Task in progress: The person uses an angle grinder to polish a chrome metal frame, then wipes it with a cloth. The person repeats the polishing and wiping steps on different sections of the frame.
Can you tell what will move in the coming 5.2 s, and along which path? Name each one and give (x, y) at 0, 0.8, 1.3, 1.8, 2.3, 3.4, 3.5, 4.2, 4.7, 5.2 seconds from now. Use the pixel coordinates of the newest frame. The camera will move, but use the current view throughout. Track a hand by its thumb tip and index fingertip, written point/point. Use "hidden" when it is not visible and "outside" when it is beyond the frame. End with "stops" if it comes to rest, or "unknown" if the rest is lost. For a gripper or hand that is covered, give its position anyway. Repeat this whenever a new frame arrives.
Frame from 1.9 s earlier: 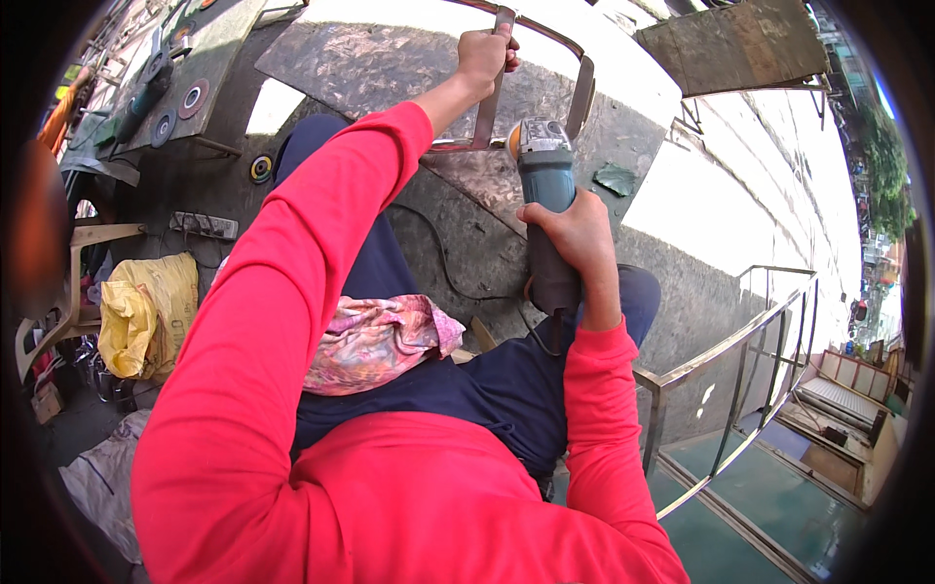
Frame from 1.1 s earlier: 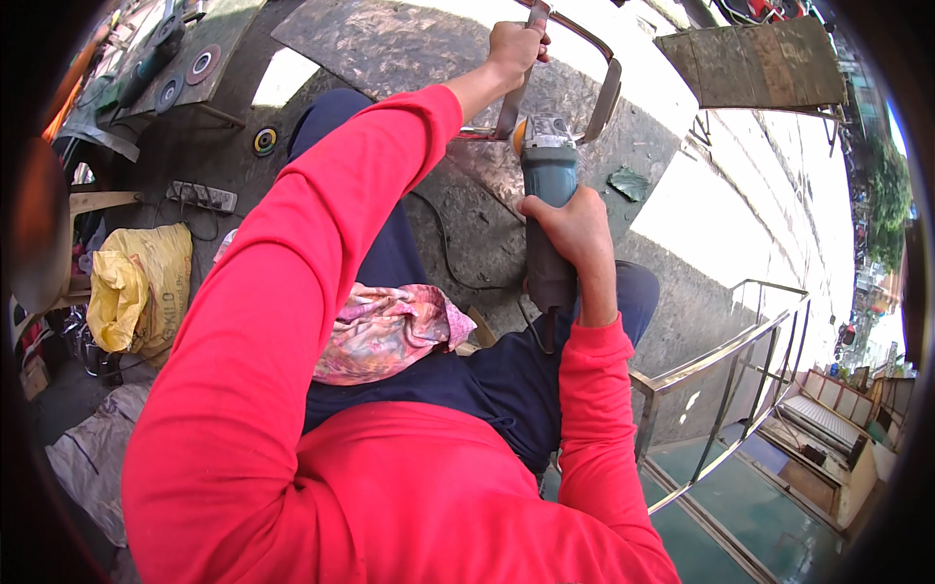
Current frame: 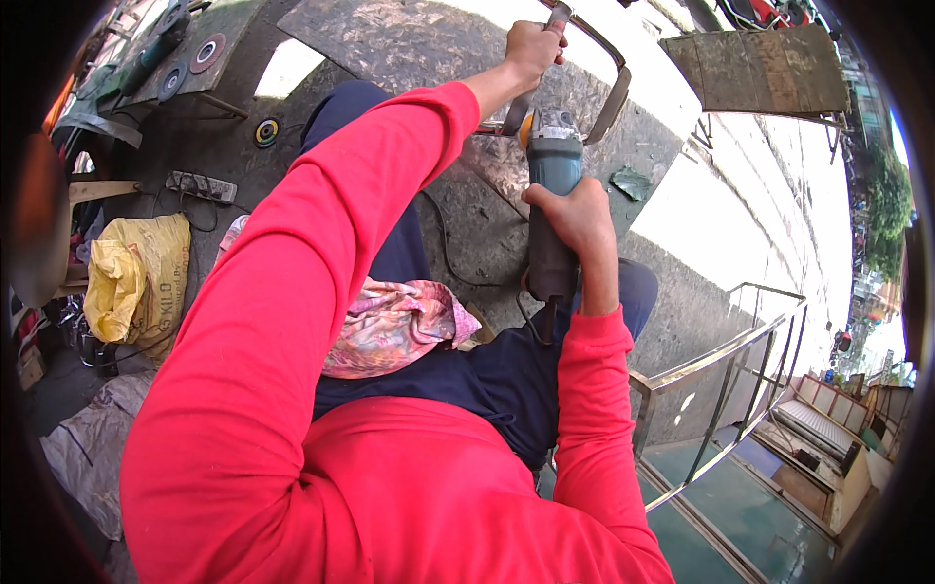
teal and black angle grinder: (554, 197) (555, 194) (562, 189) (551, 199) (547, 198) (551, 201) (559, 212) (621, 244) (615, 237) (613, 235)
chrome metal frame: (535, 70) (540, 73) (541, 72) (531, 67) (527, 66) (523, 63) (522, 61) (484, 47) (497, 51) (499, 64)
left hand: (562, 20)/(566, 43) (575, 28)/(576, 53) (571, 26)/(572, 50) (550, 16)/(555, 36) (550, 14)/(556, 34) (544, 13)/(550, 33) (540, 8)/(548, 27) (454, 13)/(463, 11) (487, 26)/(483, 45) (507, 82)/(496, 60)
right hand: (529, 192)/(562, 208) (531, 188)/(562, 204) (543, 182)/(571, 200) (529, 191)/(557, 208) (523, 193)/(555, 211) (526, 198)/(559, 215) (537, 212)/(566, 224) (609, 230)/(612, 248) (604, 221)/(609, 240) (604, 220)/(609, 241)

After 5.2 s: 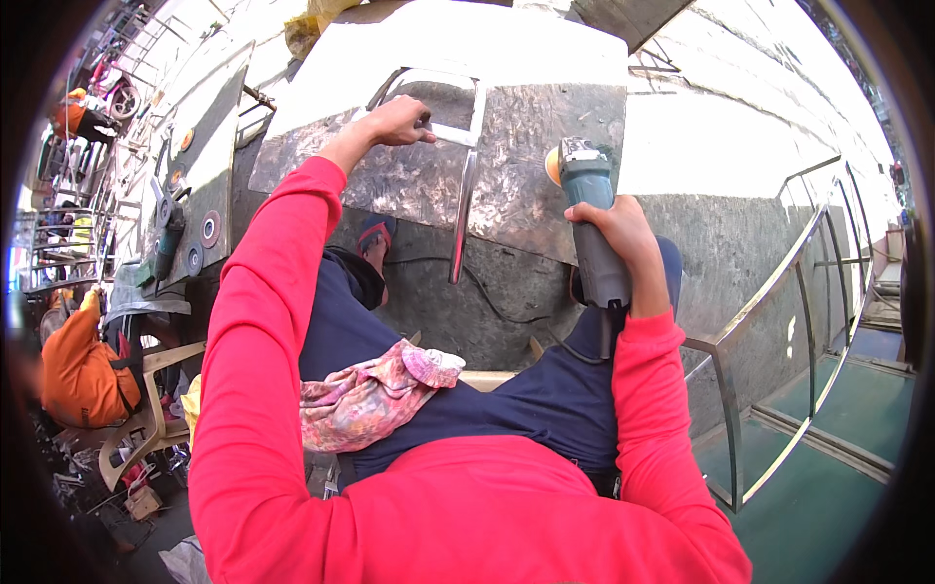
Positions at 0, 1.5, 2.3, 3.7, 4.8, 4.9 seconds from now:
teal and black angle grinder: (593, 219) (564, 175) (508, 169) (559, 180) (593, 182) (595, 182)
chrome metal frame: (421, 130) (422, 172) (439, 188) (422, 169) stops
left hand: (434, 141)/(418, 127) (437, 155)/(439, 159) (447, 155)/(453, 168) (388, 125)/(376, 135) (358, 172)/(315, 173) (356, 172)/(320, 175)
right hand: (572, 211)/(596, 225) (538, 174)/(572, 191) (481, 176)/(521, 174) (531, 177)/(562, 183) (570, 176)/(596, 191) (573, 177)/(598, 193)

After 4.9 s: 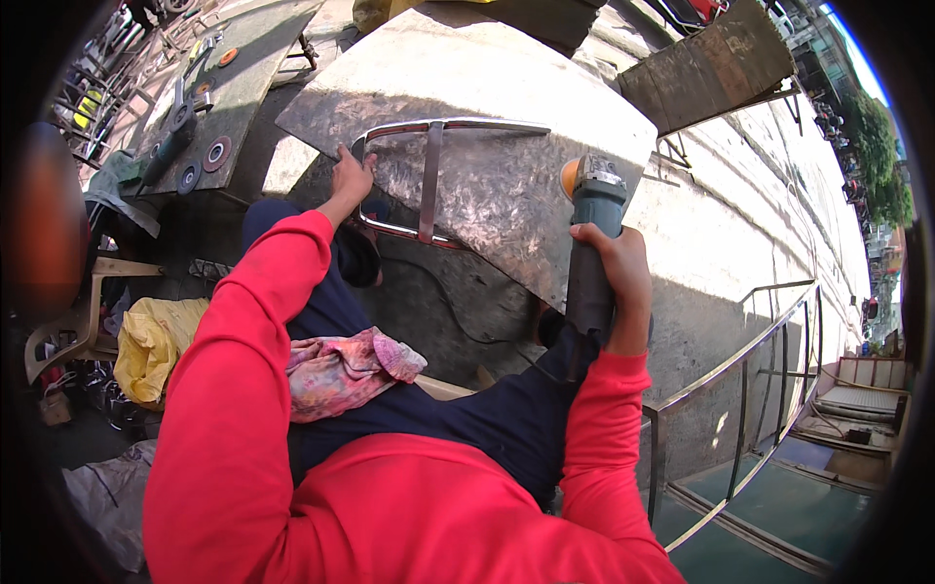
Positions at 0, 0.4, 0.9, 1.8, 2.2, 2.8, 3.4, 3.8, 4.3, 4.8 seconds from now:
teal and black angle grinder: (593, 241) (597, 254) (552, 230) (499, 206) (498, 206) (521, 198) (511, 207) stops
chrome metal frame: (431, 180) (408, 209) (406, 202) (419, 211) stops
left hand: (374, 156)/(339, 145) (350, 184)/(318, 186) (355, 149)/(325, 154) (364, 155)/(326, 153) (364, 154)/(327, 151) (364, 148)/(328, 147) (365, 161)/(329, 137) (366, 163)/(332, 138) unknown
right hand: (577, 230)/(591, 251) (581, 244)/(591, 264) (529, 224)/(554, 241) (472, 207)/(503, 210) (473, 207)/(504, 211) (496, 196)/(527, 209) (488, 201)/(515, 210) stops

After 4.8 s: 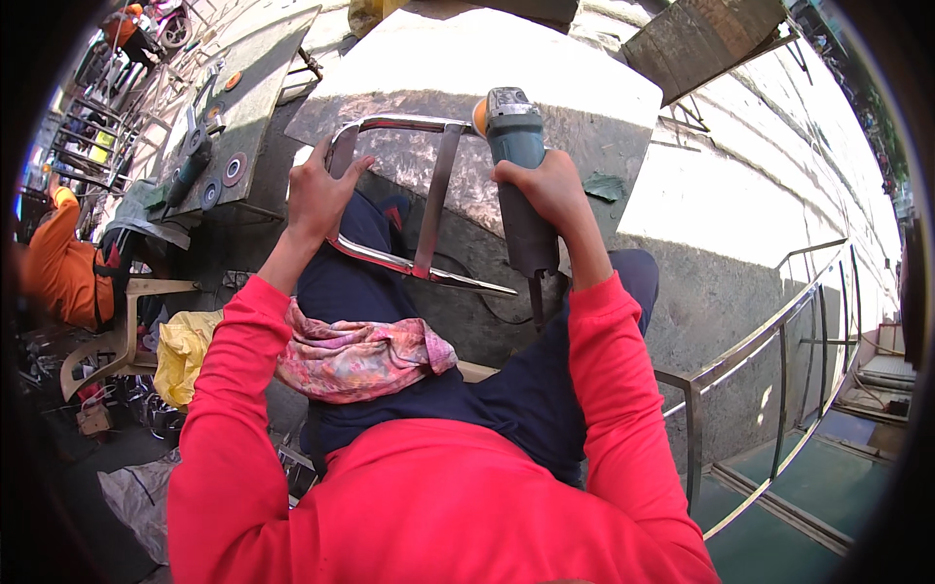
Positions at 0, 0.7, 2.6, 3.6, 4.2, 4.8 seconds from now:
right hand: (497, 173)/(523, 185) (491, 175)/(515, 187) (481, 183)/(510, 191) (485, 175)/(513, 185) stops

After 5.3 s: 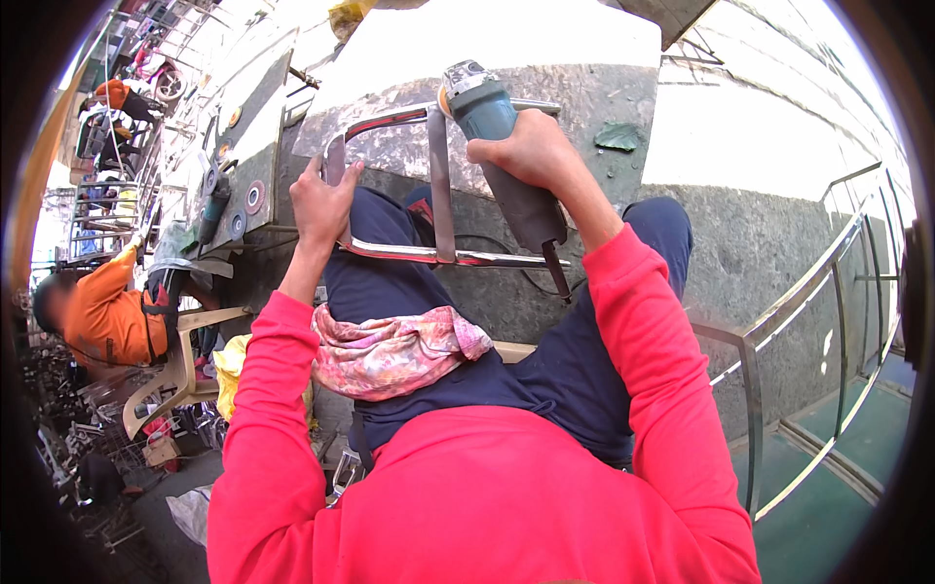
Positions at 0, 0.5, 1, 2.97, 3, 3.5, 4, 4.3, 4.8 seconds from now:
teal and black angle grinder: (503, 152) (518, 141) (508, 148) (488, 163) (488, 162) (500, 157) (521, 154) stops
left hand: (360, 162)/(335, 164) (362, 163)/(335, 162) (363, 165)/(332, 155) (366, 170)/(329, 155) (365, 170)/(329, 155) (366, 173)/(333, 156) stops
right hand: (474, 153)/(507, 151) (484, 140)/(521, 144) (479, 145)/(514, 149) (463, 157)/(500, 161) (461, 157)/(499, 161) (467, 154)/(505, 163) (487, 148)/(520, 162) stops

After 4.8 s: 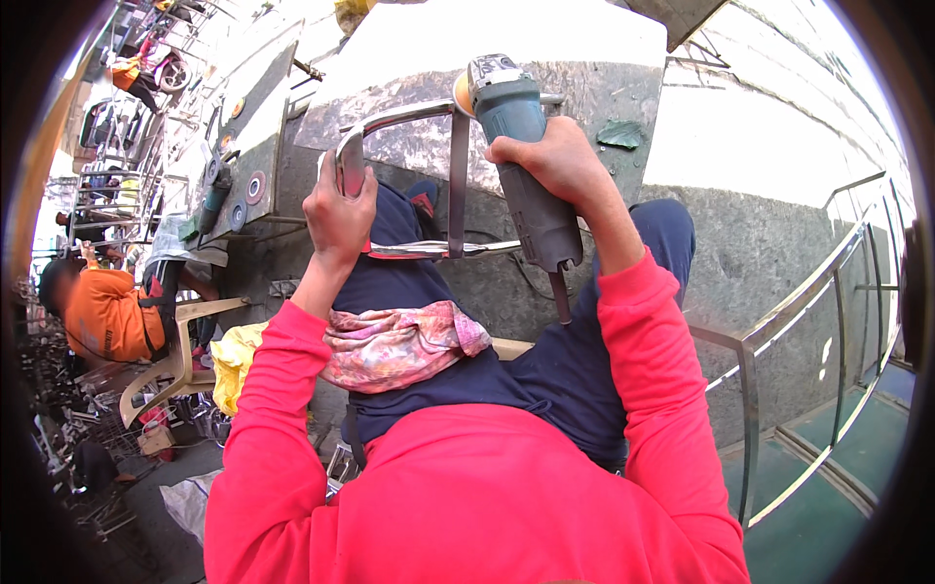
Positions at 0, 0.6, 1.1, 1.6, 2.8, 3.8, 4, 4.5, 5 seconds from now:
teal and black angle grinder: (523, 156) (515, 156) (512, 157) (558, 142) (671, 192) (661, 181) (650, 162) (671, 166) (652, 133)
chrome metal frame: (457, 181) (454, 179) (454, 177) (450, 173) (425, 142) (445, 91) stops
left hand: (371, 169)/(338, 149) (362, 166)/(341, 154) (361, 164)/(341, 157) (358, 162)/(339, 159) (360, 121)/(334, 117) (601, 194)/(596, 211) (641, 193)/(663, 232) (673, 197)/(678, 229) (653, 198)/(639, 189)
right hand: (493, 149)/(524, 161) (483, 157)/(521, 163) (483, 158)/(518, 163) (526, 137)/(565, 149) (654, 174)/(669, 196) (646, 158)/(657, 173) (640, 139)/(643, 164) (669, 132)/(660, 154) (678, 130)/(663, 143)

